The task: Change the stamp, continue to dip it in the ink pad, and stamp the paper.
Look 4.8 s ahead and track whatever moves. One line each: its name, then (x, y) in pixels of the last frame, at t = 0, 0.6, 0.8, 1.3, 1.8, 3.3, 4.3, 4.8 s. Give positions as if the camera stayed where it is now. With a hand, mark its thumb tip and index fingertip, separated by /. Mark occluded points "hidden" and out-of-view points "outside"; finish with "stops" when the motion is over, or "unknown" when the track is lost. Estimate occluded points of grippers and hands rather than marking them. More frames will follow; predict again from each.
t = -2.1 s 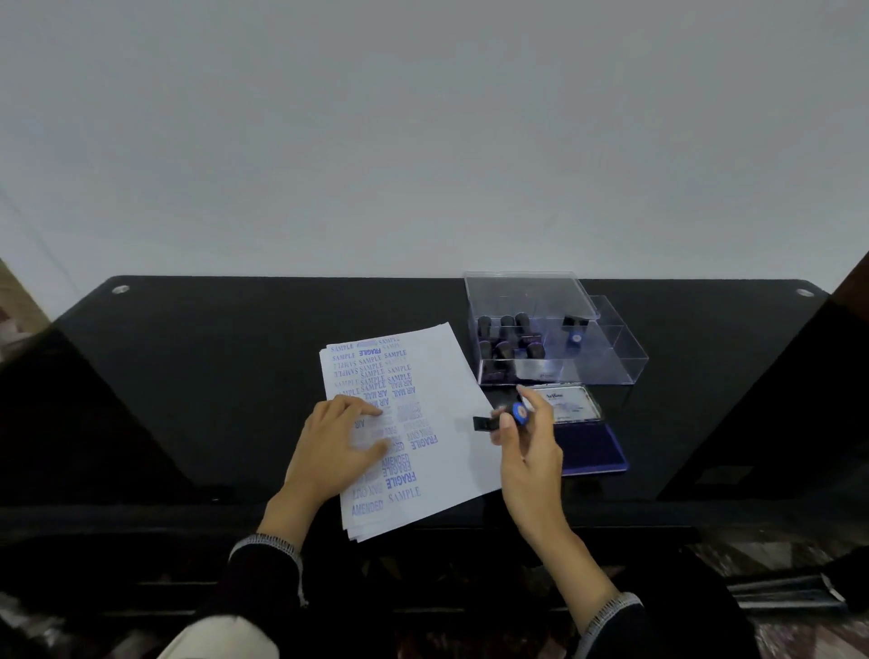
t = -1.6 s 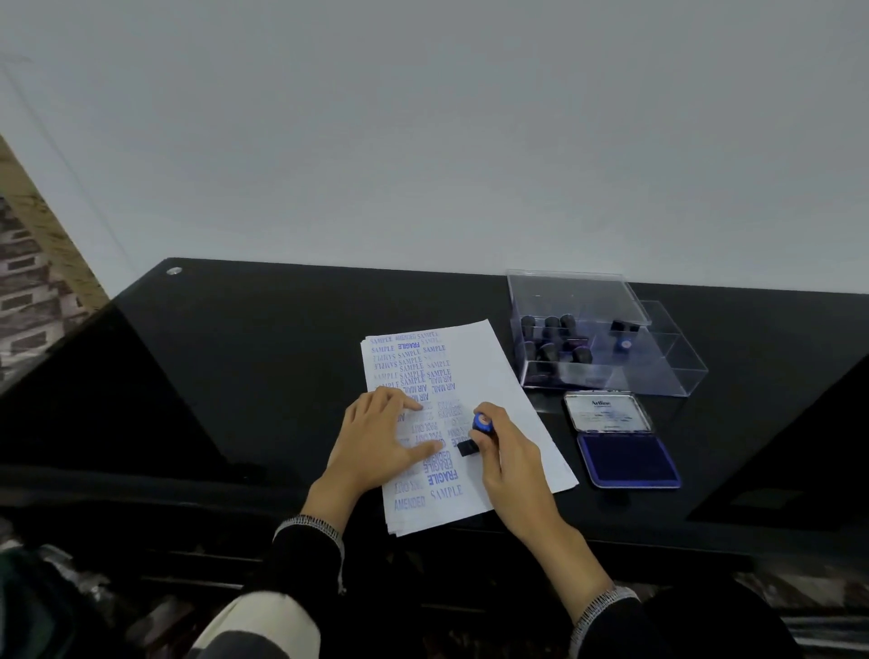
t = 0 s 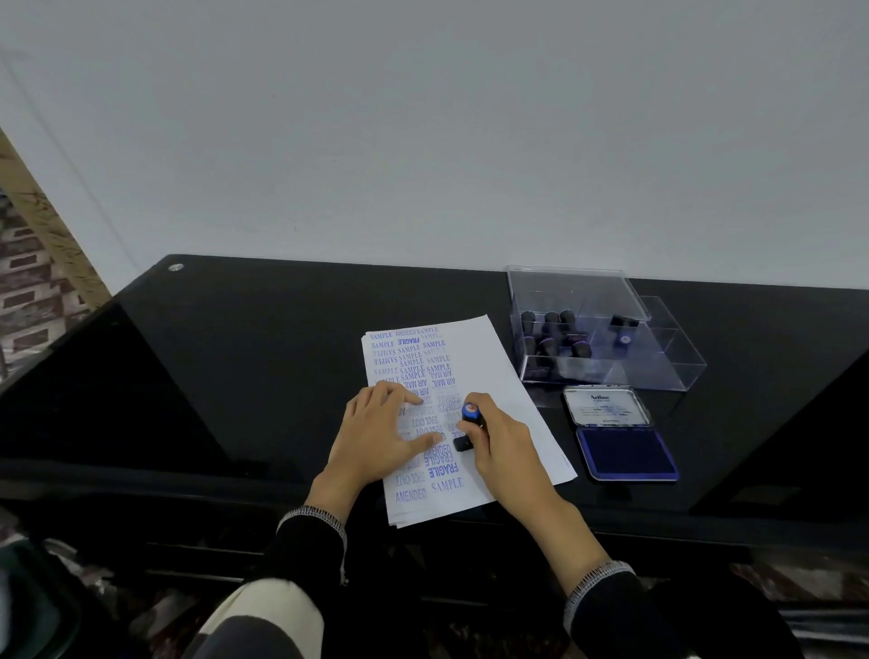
black rubber stamp with blue cap: (470, 425) (473, 426) (533, 403) (550, 411) (569, 410) (680, 442) (625, 445) (625, 448)
stack of white stamped paper: (454, 414) (454, 414) (454, 414) (453, 414) (444, 392) stops
left hand: (441, 430)/(420, 399) (420, 403)/(356, 375) (420, 401)/(356, 374) (477, 463)/(467, 439) (440, 475)/(462, 446) (611, 472)/(589, 405) (602, 467)/(589, 405) (469, 377)/(481, 352)
right hand: (467, 419)/(463, 407) (469, 420)/(467, 413) (543, 390)/(539, 388) (566, 401)/(563, 394) (576, 407)/(582, 395) (674, 434)/(667, 429) (625, 445)/(621, 425) (621, 450)/(617, 433)

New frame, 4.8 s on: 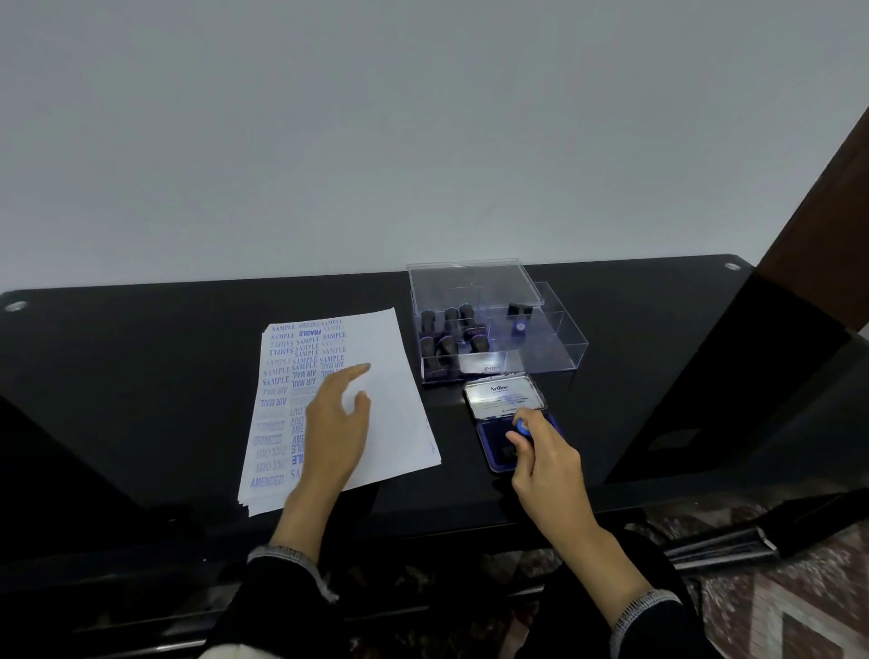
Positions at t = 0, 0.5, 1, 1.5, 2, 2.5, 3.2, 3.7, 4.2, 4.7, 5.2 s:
black rubber stamp with blue cap: (519, 436) (521, 434) (519, 437) (518, 433) (527, 427) (501, 421) (418, 414) (352, 421) (347, 424) stops
left hand: (361, 390)/(371, 362) (309, 410)/(256, 382) (321, 421)/(242, 398) (322, 423)/(246, 400) (321, 421)/(248, 400) (320, 422)/(247, 399) (297, 430)/(289, 387) (324, 433)/(291, 393) stops
right hand: (516, 438)/(510, 423) (520, 437)/(515, 421) (516, 444)/(511, 424) (518, 442)/(509, 425) (522, 427)/(516, 430) (498, 434)/(494, 431) (420, 422)/(411, 408) (354, 420)/(347, 410) (349, 422)/(343, 410) (355, 428)/(346, 415) (356, 435)/(347, 418)

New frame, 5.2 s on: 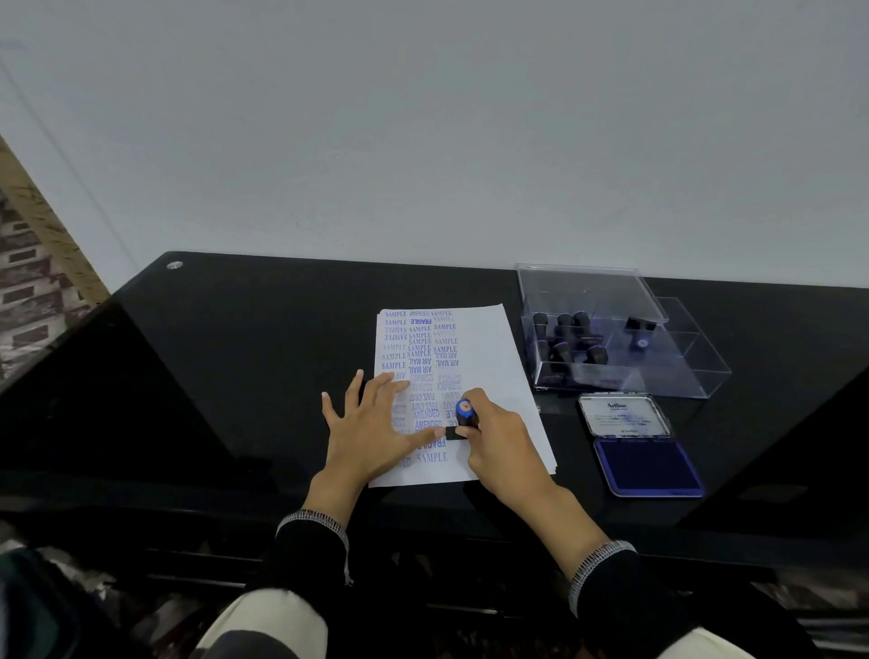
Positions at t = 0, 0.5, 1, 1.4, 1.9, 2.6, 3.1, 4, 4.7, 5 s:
black rubber stamp with blue cap: (463, 420) (463, 420) (462, 420) (462, 419) (461, 420) (462, 420) (463, 420) (531, 400) (655, 346) (665, 311)
left hand: (444, 427)/(406, 376) (390, 391)/(372, 371) (390, 394)/(370, 371) (390, 394)/(370, 372) (391, 394)/(371, 372) (391, 395)/(371, 373) (392, 394)/(372, 372) (393, 394)/(376, 373) (471, 390)/(479, 378) (477, 392)/(485, 383)
right hand: (470, 429)/(463, 410) (474, 433)/(462, 411) (474, 432)/(463, 412) (478, 434)/(461, 411) (474, 433)/(462, 404) (473, 430)/(462, 402) (465, 428)/(463, 404) (522, 401)/(528, 383) (650, 346)/(657, 331) (666, 310)/(677, 292)

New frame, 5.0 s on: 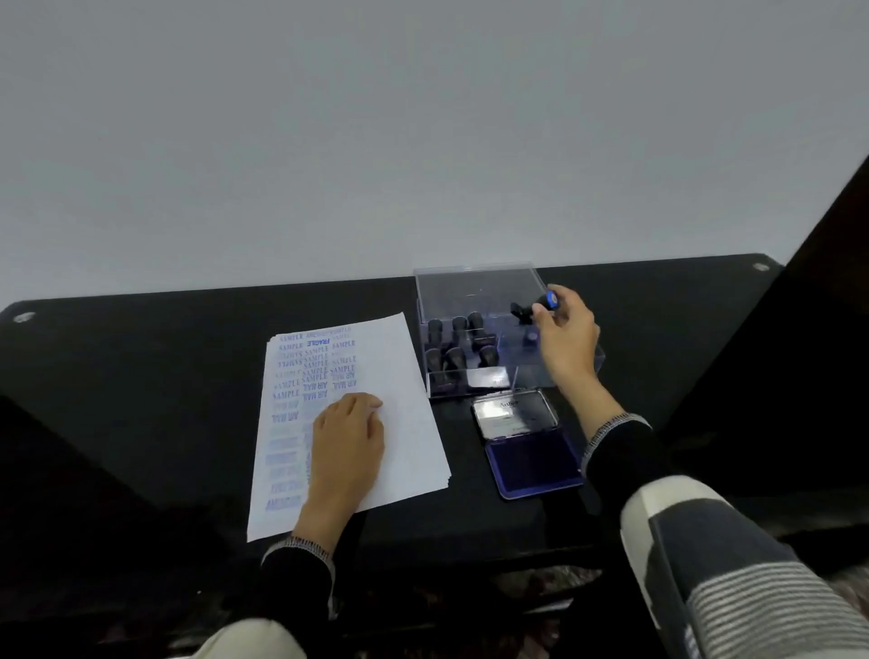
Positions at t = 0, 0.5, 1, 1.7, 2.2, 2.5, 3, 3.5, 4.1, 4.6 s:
black rubber stamp with blue cap: (536, 307) (505, 324) stops
black rubber stamp with dark blue cap: (531, 332) (529, 328) (528, 324) (511, 344) (531, 421) (521, 426) (517, 433) (521, 429) (522, 428) (533, 427)
left hand: (368, 414)/(377, 403) (372, 415)/(379, 402) (373, 415)/(380, 403) (374, 413)/(386, 406) (486, 474)/(474, 427) (451, 436)/(450, 413) (307, 427)/(307, 409) stops
right hand: (539, 306)/(547, 286) (507, 313)/(501, 315) (521, 317)/(548, 301) (502, 338)/(503, 343) (521, 409)/(534, 424) (519, 410)/(524, 421) (528, 446)/(525, 438) (526, 418)/(528, 426) (524, 419)/(529, 429) (514, 419)/(527, 427)

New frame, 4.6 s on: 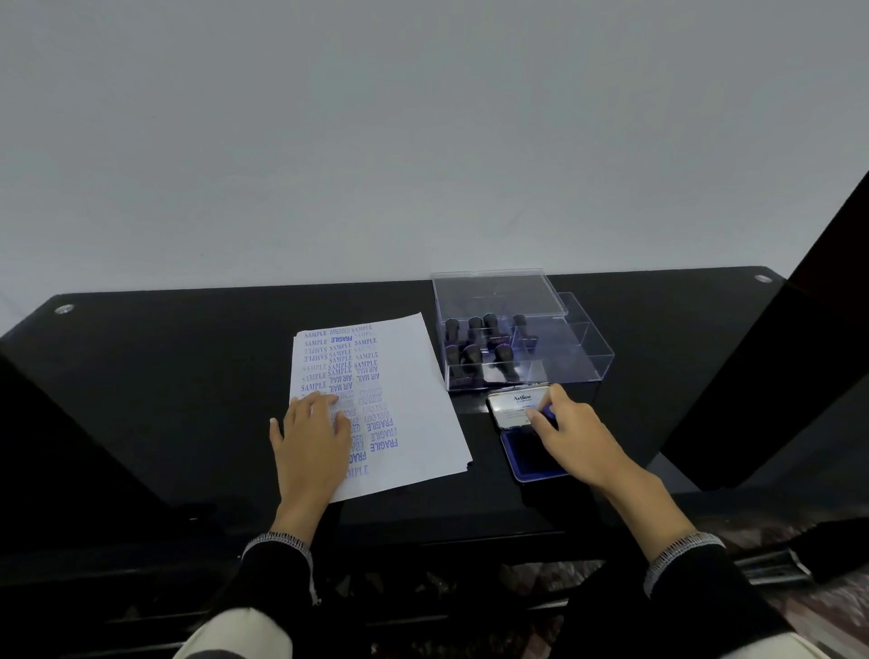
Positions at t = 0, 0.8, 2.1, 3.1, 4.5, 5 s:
black rubber stamp with dark blue cap: (547, 417) (533, 412) (391, 434) (381, 444) (443, 411) (570, 409)
left hand: (336, 413)/(332, 400) (339, 414)/(334, 398) (348, 434)/(326, 396) (360, 442)/(323, 397) (353, 440)/(351, 426) (464, 436)/(468, 421)
right hand: (529, 408)/(542, 416) (528, 417)/(535, 420) (386, 427)/(385, 430) (377, 437)/(376, 427) (446, 408)/(443, 398) (577, 399)/(568, 385)

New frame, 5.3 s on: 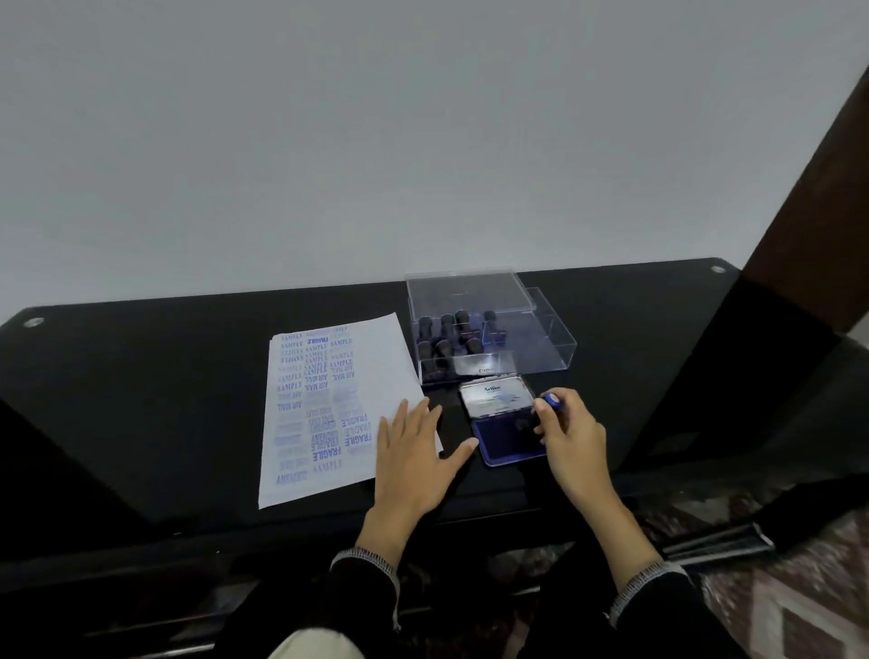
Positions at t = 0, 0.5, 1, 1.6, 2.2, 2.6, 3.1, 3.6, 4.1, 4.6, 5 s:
black rubber stamp with dark blue cap: (542, 412) (523, 418) (524, 419) (526, 418) (523, 421) (524, 422) (526, 420) (377, 427) (357, 441) stops
left hand: (472, 434)/(437, 399) (478, 441)/(435, 399) (479, 441)/(436, 398) (479, 440)/(436, 398) (333, 405)/(342, 386) (287, 427)/(278, 403) (315, 437)/(293, 399) (326, 444)/(294, 398) stops
right hand: (540, 401)/(538, 399) (519, 420)/(519, 410) (520, 422)/(520, 411) (522, 422)/(521, 412) (520, 427)/(522, 420) (522, 427)/(523, 418) (520, 423)/(520, 413) (371, 426)/(371, 415) (351, 439)/(353, 424) (347, 445)/(351, 426) (346, 447)/(352, 426)

